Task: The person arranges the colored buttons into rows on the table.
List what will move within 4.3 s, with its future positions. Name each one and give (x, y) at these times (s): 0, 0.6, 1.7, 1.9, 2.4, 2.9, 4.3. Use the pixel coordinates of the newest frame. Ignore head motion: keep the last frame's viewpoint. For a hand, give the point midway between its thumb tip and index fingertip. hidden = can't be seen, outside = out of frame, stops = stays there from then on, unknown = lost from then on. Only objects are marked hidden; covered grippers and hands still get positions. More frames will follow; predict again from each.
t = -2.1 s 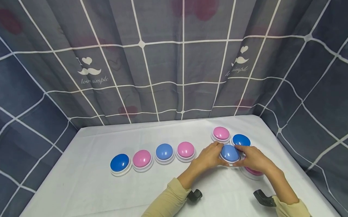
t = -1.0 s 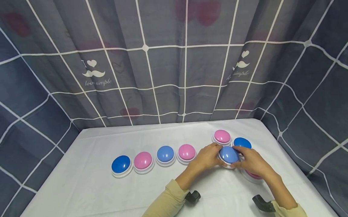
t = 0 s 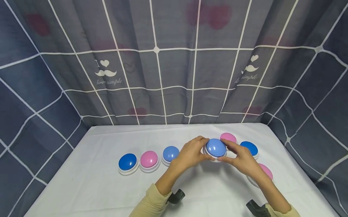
light blue button with white base: (215, 149) (203, 146) (171, 146) (164, 147) (150, 153) (137, 162) (118, 184)
left hand: (212, 152) (199, 149) (167, 150) (161, 152) (146, 159) (133, 169) (114, 190)
right hand: (219, 151) (208, 147) (176, 147) (168, 149) (152, 154) (140, 164) (119, 184)

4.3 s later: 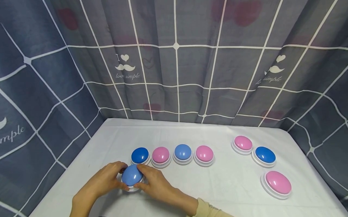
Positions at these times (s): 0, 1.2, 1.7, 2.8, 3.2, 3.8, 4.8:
left hand: (127, 182) (126, 182) (130, 168) (188, 151) (213, 154) (243, 162) (263, 180)
right hand: (132, 177) (134, 182) (140, 173) (204, 146) (235, 147) (269, 160) (279, 174)

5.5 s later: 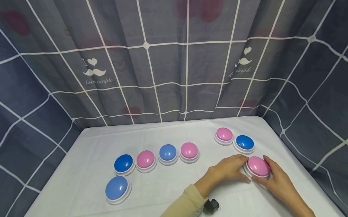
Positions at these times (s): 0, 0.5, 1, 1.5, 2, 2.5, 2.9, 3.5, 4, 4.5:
pink button with white base: (258, 167) (258, 167) (253, 161) (242, 153) (231, 146) (220, 143) (211, 142) (192, 147) (178, 155) (167, 160)
left hand: (251, 173) (253, 169) (249, 162) (237, 155) (226, 148) (215, 145) (207, 144) (187, 150) (174, 159) (162, 165)
right hand: (260, 169) (261, 171) (256, 164) (246, 156) (234, 148) (224, 145) (214, 143) (195, 148) (180, 156) (168, 162)

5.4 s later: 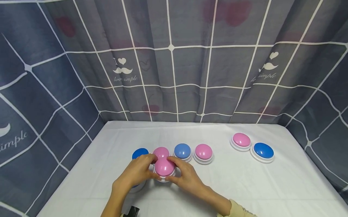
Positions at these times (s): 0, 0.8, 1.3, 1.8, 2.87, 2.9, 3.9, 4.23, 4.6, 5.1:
pink button with white base: (164, 168) (160, 175) stops
left hand: (158, 173) (155, 180) (154, 183) (154, 182) (154, 181) (153, 180) (204, 147) (221, 143) (231, 140) (233, 139)
right hand: (165, 171) (160, 176) (159, 179) (160, 178) (165, 174) (166, 173) (229, 149) (240, 145) (243, 145) (248, 144)

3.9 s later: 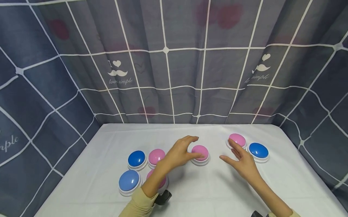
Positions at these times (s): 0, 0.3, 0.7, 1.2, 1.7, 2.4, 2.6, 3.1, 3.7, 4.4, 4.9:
pink button with white base: (237, 141) (237, 141) (237, 141) (237, 141) (237, 140) (236, 140) (235, 140) (233, 139) (234, 134) (231, 132) (225, 135)
left hand: (200, 148) (216, 144) (227, 141) (228, 140) (228, 141) (230, 141) (232, 143) (230, 142) (231, 135) (227, 134) (221, 138)
right hand: (224, 149) (236, 145) (238, 145) (243, 144) (242, 143) (242, 142) (242, 142) (238, 141) (239, 136) (236, 134) (231, 139)

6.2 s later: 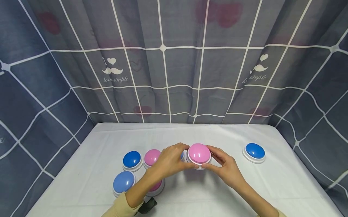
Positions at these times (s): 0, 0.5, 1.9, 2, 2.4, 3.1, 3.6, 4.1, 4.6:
pink button with white base: (199, 154) (191, 162) (179, 180) stops
left hand: (193, 159) (186, 168) (174, 188) (173, 189) (170, 189) (170, 190) (178, 179) (213, 162) (240, 153)
right hand: (203, 158) (195, 165) (182, 184) (181, 185) (179, 185) (179, 185) (191, 175) (229, 160) (264, 155)

